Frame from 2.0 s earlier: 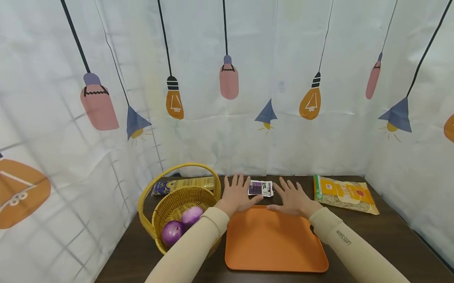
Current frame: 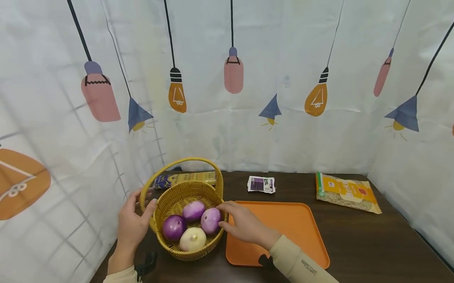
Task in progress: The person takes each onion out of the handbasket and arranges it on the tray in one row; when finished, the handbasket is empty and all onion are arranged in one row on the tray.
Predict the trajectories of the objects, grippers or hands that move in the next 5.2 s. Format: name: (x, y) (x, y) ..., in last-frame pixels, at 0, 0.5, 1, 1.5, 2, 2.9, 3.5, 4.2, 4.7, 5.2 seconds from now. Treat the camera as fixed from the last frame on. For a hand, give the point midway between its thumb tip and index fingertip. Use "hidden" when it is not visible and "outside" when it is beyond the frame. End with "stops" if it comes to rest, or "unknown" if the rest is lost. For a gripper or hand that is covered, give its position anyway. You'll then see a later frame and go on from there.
purple onion with pale side: (194, 211) (194, 211) (194, 211) (194, 211) (195, 210) (191, 209) (196, 202) (212, 203) (223, 209) (235, 208)
left hand: (140, 195) (150, 210) (151, 213) (151, 217) stops
right hand: (210, 217) (203, 212) (192, 207) (186, 204) (185, 210) (182, 209) (187, 204) (202, 204) (209, 209) (224, 210)

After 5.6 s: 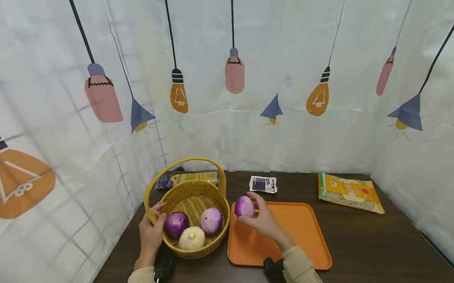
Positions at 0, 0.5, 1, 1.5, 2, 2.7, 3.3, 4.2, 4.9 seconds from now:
purple onion with pale side: (245, 208) (248, 212) (250, 214) (253, 215) (256, 218) (252, 215) (245, 214) (240, 211) (240, 212)
right hand: (236, 208) (238, 213) (242, 214) (244, 217) (247, 219) (245, 219) (239, 217) (233, 213) (236, 212)

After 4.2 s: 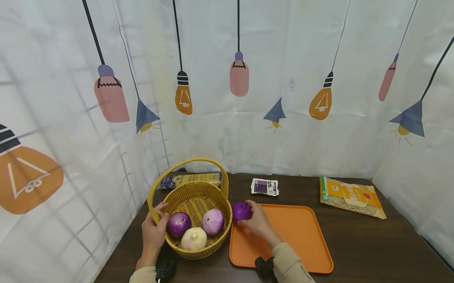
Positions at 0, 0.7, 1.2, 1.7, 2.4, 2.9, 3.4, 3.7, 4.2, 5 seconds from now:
purple onion with pale side: (213, 222) (213, 222) (213, 222) (213, 222) (211, 221) (209, 221) (207, 221) (206, 220) (205, 216) (213, 213)
right hand: (235, 215) (238, 214) (230, 200) (211, 202) (199, 218) (195, 220) (197, 224) (197, 221) (195, 216) (203, 213)

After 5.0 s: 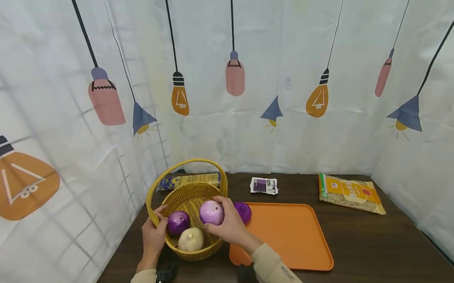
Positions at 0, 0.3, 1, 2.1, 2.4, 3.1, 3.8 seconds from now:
purple onion with pale side: (211, 213) (224, 215) (245, 216) (269, 220) stops
right hand: (201, 214) (212, 215) (235, 216) (260, 219) (260, 220) stops

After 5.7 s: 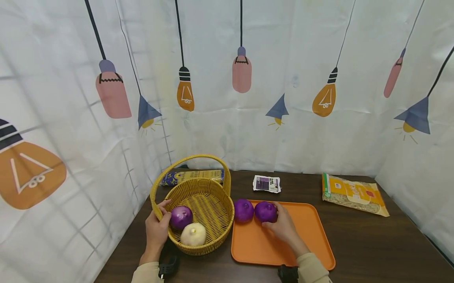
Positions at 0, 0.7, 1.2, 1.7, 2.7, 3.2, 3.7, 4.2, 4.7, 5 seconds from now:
white onion: (193, 234) (193, 234) (193, 234) (193, 234) (193, 234) (193, 234) (192, 235) (192, 235) (193, 226) (196, 223)
right hand: (262, 215) (266, 211) (248, 206) (220, 212) (190, 218) (183, 229) (182, 237) (184, 239) (182, 229) (185, 225)

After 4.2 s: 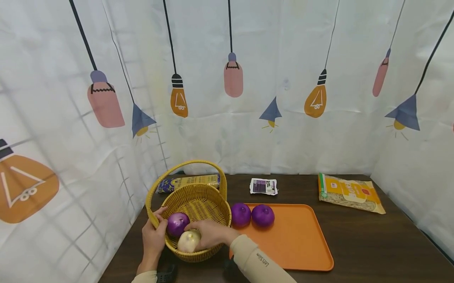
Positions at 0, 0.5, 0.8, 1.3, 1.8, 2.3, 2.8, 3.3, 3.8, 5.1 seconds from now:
white onion: (189, 241) (190, 232) (192, 229) (201, 226) (212, 223) (225, 218) (239, 221) (250, 220) (263, 220) (291, 216)
right hand: (181, 245) (179, 235) (181, 231) (190, 227) (202, 223) (215, 218) (230, 222) (241, 222) (256, 221) (285, 216)

